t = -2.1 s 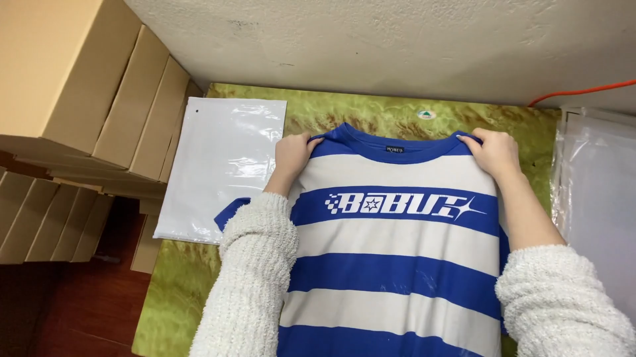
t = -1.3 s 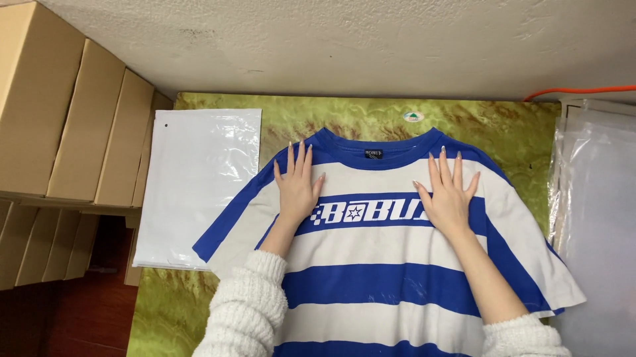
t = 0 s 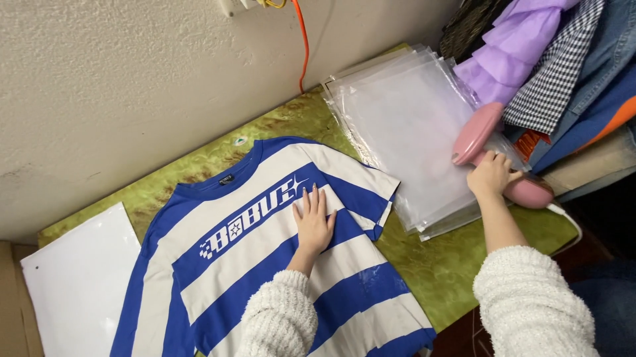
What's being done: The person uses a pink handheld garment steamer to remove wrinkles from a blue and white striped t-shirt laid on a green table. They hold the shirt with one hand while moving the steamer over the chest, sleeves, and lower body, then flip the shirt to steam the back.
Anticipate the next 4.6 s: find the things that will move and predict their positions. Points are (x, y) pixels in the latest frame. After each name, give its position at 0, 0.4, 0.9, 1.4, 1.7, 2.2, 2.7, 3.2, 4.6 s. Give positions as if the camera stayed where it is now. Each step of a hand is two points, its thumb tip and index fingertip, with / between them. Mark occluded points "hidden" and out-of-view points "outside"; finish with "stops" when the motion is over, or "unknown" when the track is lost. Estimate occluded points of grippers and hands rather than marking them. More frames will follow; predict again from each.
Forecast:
blue and white striped t-shirt: (286, 253) (286, 253) (286, 253) (286, 253) (272, 251) (277, 248) (259, 258) (239, 260) (239, 260)
pink handheld garment steamer: (494, 166) (499, 183) (468, 293) outside outside (231, 277) (238, 253) (172, 241) (154, 270)
left hand: (335, 211)/(323, 191) (332, 212)/(318, 190) (296, 246)/(279, 223) (188, 294)/(165, 286) (152, 320)/(127, 331) (126, 317)/(123, 324) (85, 319)/(81, 326) (149, 232)/(143, 225) (150, 242)/(153, 225)
right hand: (474, 167)/(491, 155) (475, 184)/(493, 174) (455, 288)/(473, 289) outside/(318, 348) (233, 336)/(243, 313) (245, 271)/(251, 261) (251, 252)/(257, 245) (193, 242)/(200, 236) (172, 268)/(183, 254)

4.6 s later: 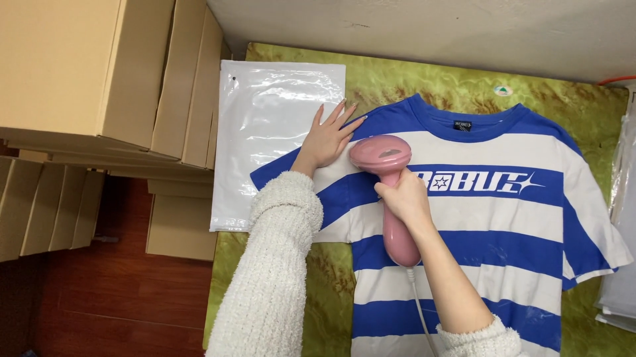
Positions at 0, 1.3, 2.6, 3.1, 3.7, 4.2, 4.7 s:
pink handheld garment steamer: (393, 190) (406, 263) (417, 202) (430, 266) (419, 179) (435, 226) (458, 225)
left hand: (351, 136)/(364, 120) (352, 133)/(365, 115) (353, 134)/(366, 115) (351, 135)/(364, 116) (360, 128)/(374, 111) (390, 117)/(406, 105) (395, 117)/(414, 100)
right hand: (382, 187)/(391, 178) (392, 261)/(403, 254) (404, 196)/(412, 191) (417, 259)/(427, 254) (406, 169)/(417, 163) (416, 219)/(433, 215) (439, 219)/(451, 217)

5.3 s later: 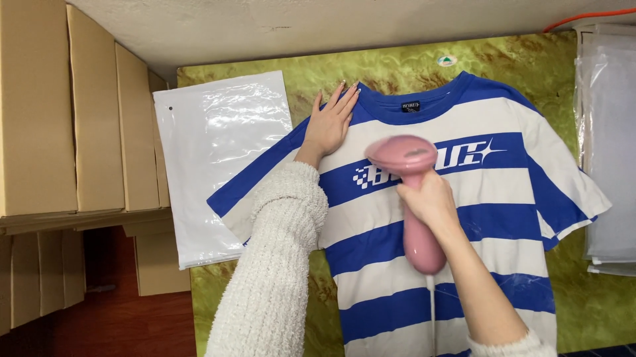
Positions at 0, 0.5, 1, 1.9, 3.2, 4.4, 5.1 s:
pink handheld garment steamer: (415, 193) (435, 238) (414, 196) (412, 173) (440, 232) (456, 239) (450, 180)
left hand: (350, 115)/(359, 94) (357, 118)/(359, 92) (358, 120)/(359, 90) (356, 119)/(358, 91) (355, 120)/(357, 92) (354, 120)/(357, 92) (401, 130)/(417, 110)
right hand: (399, 189)/(414, 178) (419, 234)/(428, 230) (401, 191)/(409, 183) (397, 164)/(410, 156) (422, 224)/(434, 223) (436, 232)/(450, 227) (441, 168)/(450, 164)

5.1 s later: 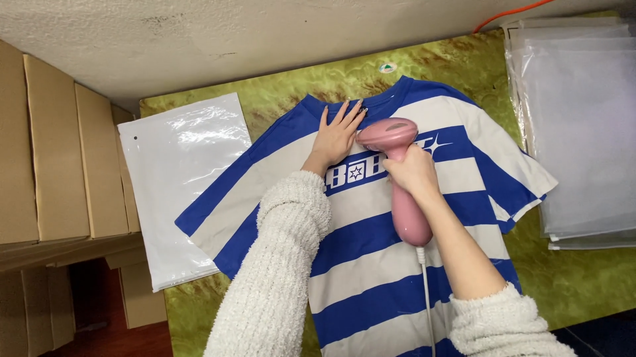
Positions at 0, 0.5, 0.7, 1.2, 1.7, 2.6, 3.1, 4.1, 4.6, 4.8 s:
pink handheld garment steamer: (401, 173) (439, 263) (435, 232) (413, 178) (448, 246) (462, 245) (425, 175) (432, 154) (478, 244) (482, 231)
right hand: (391, 163)/(401, 158) (422, 257)/(431, 251) (417, 226)/(429, 225) (398, 170)/(408, 167) (429, 238)/(441, 235) (446, 242)/(456, 241) (410, 171)/(420, 167) (420, 147)/(426, 146) (458, 240)/(469, 243) (464, 225)/(471, 229)

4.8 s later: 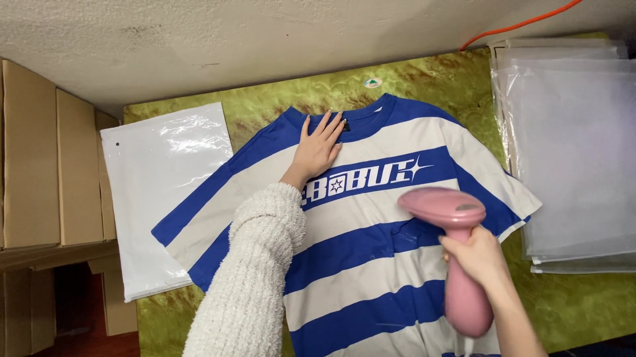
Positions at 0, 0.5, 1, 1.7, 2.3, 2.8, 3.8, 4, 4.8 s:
pink handheld garment steamer: (460, 250) (424, 164) (460, 253) (441, 172) (480, 259) (442, 181) (442, 159) (457, 180) (447, 164)
left hand: (341, 144)/(346, 122) (382, 120)/(395, 102) (385, 121)/(394, 100) (395, 128)/(406, 108) (398, 126)/(405, 105) (394, 125)/(403, 103) (400, 124)/(405, 101) stops
right hand: (442, 243)/(450, 247) (415, 154)/(424, 153) (448, 248)/(455, 254) (429, 163)/(444, 159) (465, 254)/(469, 262) (430, 175)/(442, 172) (431, 152)/(444, 148) (446, 174)/(456, 172) (435, 156)/(448, 152)

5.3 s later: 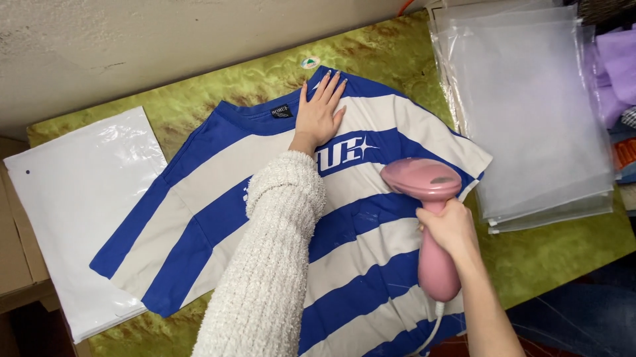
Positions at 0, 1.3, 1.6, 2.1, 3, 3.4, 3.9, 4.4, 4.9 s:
blue and white striped t-shirt: (330, 210) (323, 219) (322, 218) (302, 238) (285, 277) (285, 277) (285, 277) (281, 270) (288, 272)
pink handheld garment steamer: (434, 218) (451, 273) (468, 294) (499, 311) (479, 309) (388, 304) (385, 300) (386, 288) (390, 289)
left hand: (345, 108)/(346, 82) (279, 303)/(258, 317) (279, 337)/(279, 336) outside (350, 326)/(337, 318) (406, 289)/(385, 267) (399, 287)/(397, 281) (399, 276)/(397, 271) (401, 277)/(402, 275)
right hand: (418, 216)/(427, 220) (430, 273)/(433, 267) (449, 295)/(451, 287) (481, 311)/(480, 303) (450, 310)/(457, 299) (388, 330)/(387, 293) (462, 231)/(473, 216) (464, 221)/(468, 220) (495, 158)/(502, 161)

